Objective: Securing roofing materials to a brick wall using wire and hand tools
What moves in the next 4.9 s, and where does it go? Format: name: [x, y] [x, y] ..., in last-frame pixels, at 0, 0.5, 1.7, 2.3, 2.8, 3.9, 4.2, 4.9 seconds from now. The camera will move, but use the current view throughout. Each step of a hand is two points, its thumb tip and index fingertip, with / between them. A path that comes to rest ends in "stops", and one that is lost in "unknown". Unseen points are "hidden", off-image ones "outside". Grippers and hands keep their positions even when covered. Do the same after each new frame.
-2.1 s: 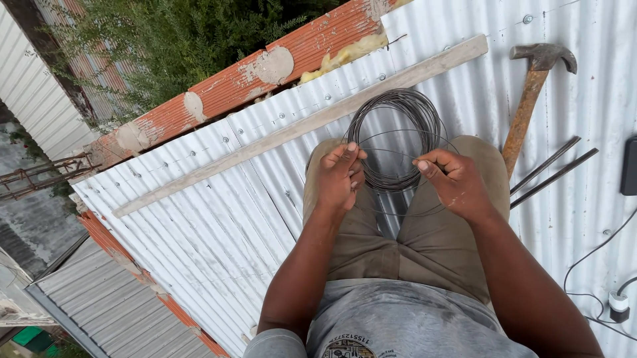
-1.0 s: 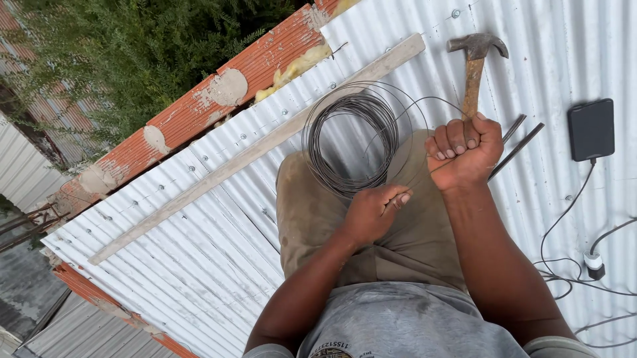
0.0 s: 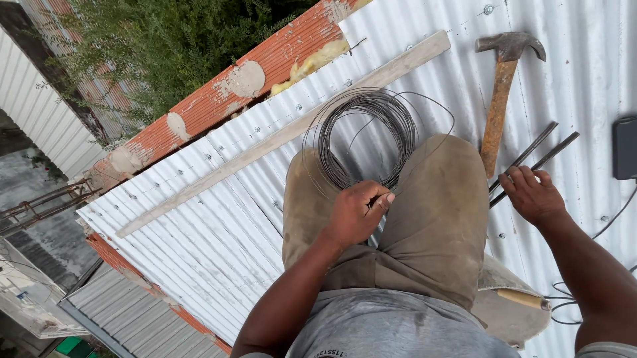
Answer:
long-handled steel pincers: [532, 162] [540, 213] [446, 222] [471, 212] [451, 203] [503, 107] stops
curved piece of cut wire: hidden hidden hidden hidden hidden [335, 211] [301, 202] [268, 238]
left hand: [389, 194]/[387, 196] [380, 195]/[387, 188] [357, 222]/[362, 217] [409, 208]/[400, 210] [385, 195]/[386, 198] [348, 218]/[354, 219] [286, 183]/[298, 196] [230, 222]/[235, 203]
right hand: [520, 180]/[505, 177] [567, 230]/[575, 219] [484, 233]/[450, 220] [474, 217]/[490, 206] [468, 205]/[475, 202] [412, 203]/[400, 187] [365, 222]/[354, 212] [284, 242]/[287, 253]

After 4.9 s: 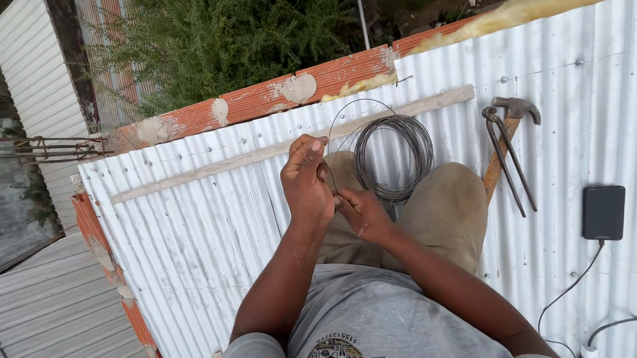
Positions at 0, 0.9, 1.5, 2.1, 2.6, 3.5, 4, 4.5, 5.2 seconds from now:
long-handled steel pincers: [507, 156] [507, 156] [507, 156] [507, 156] [507, 156] [433, 215] [426, 217] [438, 221] [479, 215]
curved piece of cut wire: [330, 179] [330, 225] [293, 215] [317, 160] [322, 126] [334, 114] [332, 115] [405, 249] [464, 181]
left hand: [319, 145]/[324, 135] [284, 181]/[298, 164] [180, 187]/[193, 168] [250, 134]/[259, 98] [338, 144]/[347, 143] [354, 135]/[364, 131] [353, 141]/[365, 137] [405, 191]/[418, 185] [394, 182]/[404, 176]
right hand: [336, 193]/[332, 207] [349, 227]/[349, 249] [342, 217]/[351, 238] [366, 197]/[372, 221] [480, 179]/[495, 160] [448, 244]/[443, 213] [450, 244]/[444, 214] [440, 231]/[459, 243] [462, 241]/[462, 262]

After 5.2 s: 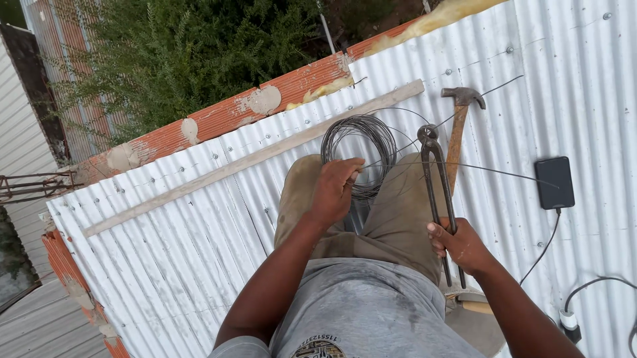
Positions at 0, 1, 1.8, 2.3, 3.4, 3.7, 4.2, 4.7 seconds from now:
long-handled steel pincers: [439, 194] [482, 174] [551, 155] [493, 148] [379, 201] stops
curved piece of cut wire: [418, 163] [405, 204] [391, 225] [364, 112] [274, 111] stops
left hand: [355, 172]/[364, 165] [353, 205]/[362, 200] [341, 208]/[347, 205] [336, 158]/[349, 167] [285, 131]/[293, 128] [285, 134]/[293, 131] stops
right hand: [428, 222]/[431, 241] [456, 196]/[450, 182] [472, 182]/[473, 173] [428, 212]/[422, 185] [410, 220]/[397, 196] [404, 221]/[392, 201] [405, 216]/[395, 197] [398, 217]/[391, 194]

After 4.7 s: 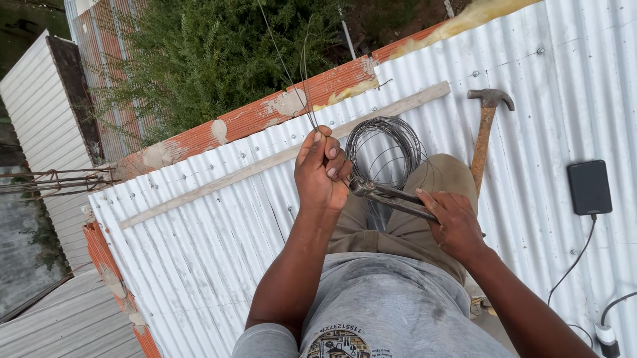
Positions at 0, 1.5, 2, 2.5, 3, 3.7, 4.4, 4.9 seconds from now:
coil of dark wire: [383, 155] [383, 155] [399, 140] [611, 179] outside outside stops
long-handled steel pincers: [405, 201] [500, 196] [491, 184] stops
curved piece of cut wire: [310, 111] [327, 127] [356, 112] [318, 114] [291, 146] [542, 77] [587, 114] [563, 99]
long piece of cut wire: hidden hidden hidden hidden hidden [581, 31] outside [571, 82]
short piece of cut wire: hidden hidden hidden hidden hidden [567, 50] outside [563, 106]
left hand: [321, 133]/[328, 130] [337, 136]/[337, 150] [351, 140]/[356, 155] [318, 145]/[322, 156] [284, 181]/[282, 178] [528, 112]/[529, 114] [375, 120]/[372, 117] [399, 134]/[399, 126]
right hand: [424, 215]/[418, 193] [487, 203]/[501, 204] [357, 135]/[363, 141] outside outside [549, 87]/[540, 86] [618, 121]/[611, 122] [561, 112]/[583, 97]

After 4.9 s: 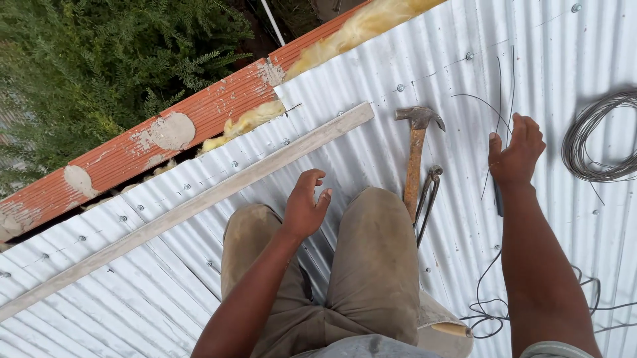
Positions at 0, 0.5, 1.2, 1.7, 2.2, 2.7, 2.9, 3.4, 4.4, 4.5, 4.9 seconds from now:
curved piece of cut wire: [500, 117] [491, 112] [490, 111] [484, 110] [363, 155] [166, 109] [146, 63] [196, 21] [218, 3] outside outside
long piece of cut wire: [512, 109] [466, 86] stops
left hand: [326, 190]/[324, 175] [311, 192]/[309, 178] [310, 200]/[308, 187] [316, 193]/[315, 180] [358, 191]/[374, 206] [182, 108]/[195, 105] [130, 45]/[145, 45] [204, 26]/[215, 29] [222, 25]/[229, 26] [222, 23]/[229, 23] [231, 25]/[240, 28]
right hand: [498, 133]/[520, 116] [492, 114]/[497, 111] [491, 109]/[494, 100] [514, 78]/[514, 80] [463, 194]/[461, 190] [286, 90]/[286, 82] [261, 16]/[269, 18] [283, 46]/[297, 34] [280, 42]/[294, 33] stops

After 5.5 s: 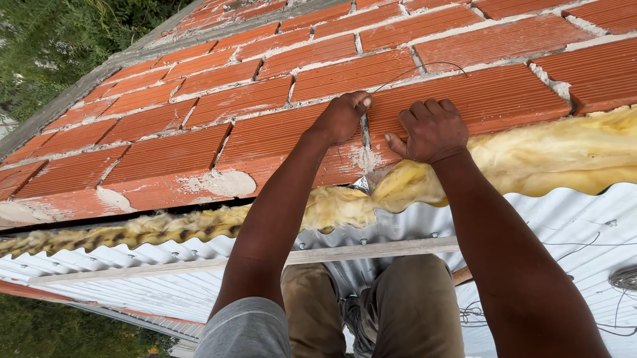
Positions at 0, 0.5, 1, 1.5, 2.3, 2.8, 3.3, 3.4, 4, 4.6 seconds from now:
curved piece of cut wire: [408, 72] [361, 55] [292, 56] [276, 55] [276, 76] [285, 67] [354, 64] [351, 62] [286, 61] [286, 84]
left hand: [366, 95]/[375, 101] [342, 98]/[352, 102] [317, 111]/[319, 109] [321, 116]/[319, 115] [320, 119]/[315, 119] [312, 117]/[305, 111] [337, 116]/[340, 109] [335, 116]/[337, 107] [325, 121]/[317, 116] [314, 112]/[319, 127]
right hand: [386, 133]/[406, 118] [388, 131]/[407, 117] [390, 127]/[413, 118] [388, 127]/[414, 118] [389, 127]/[413, 121] [392, 126]/[414, 121] [393, 126]/[417, 121] [392, 126]/[417, 122] [392, 126]/[419, 122] [398, 128]/[417, 122]

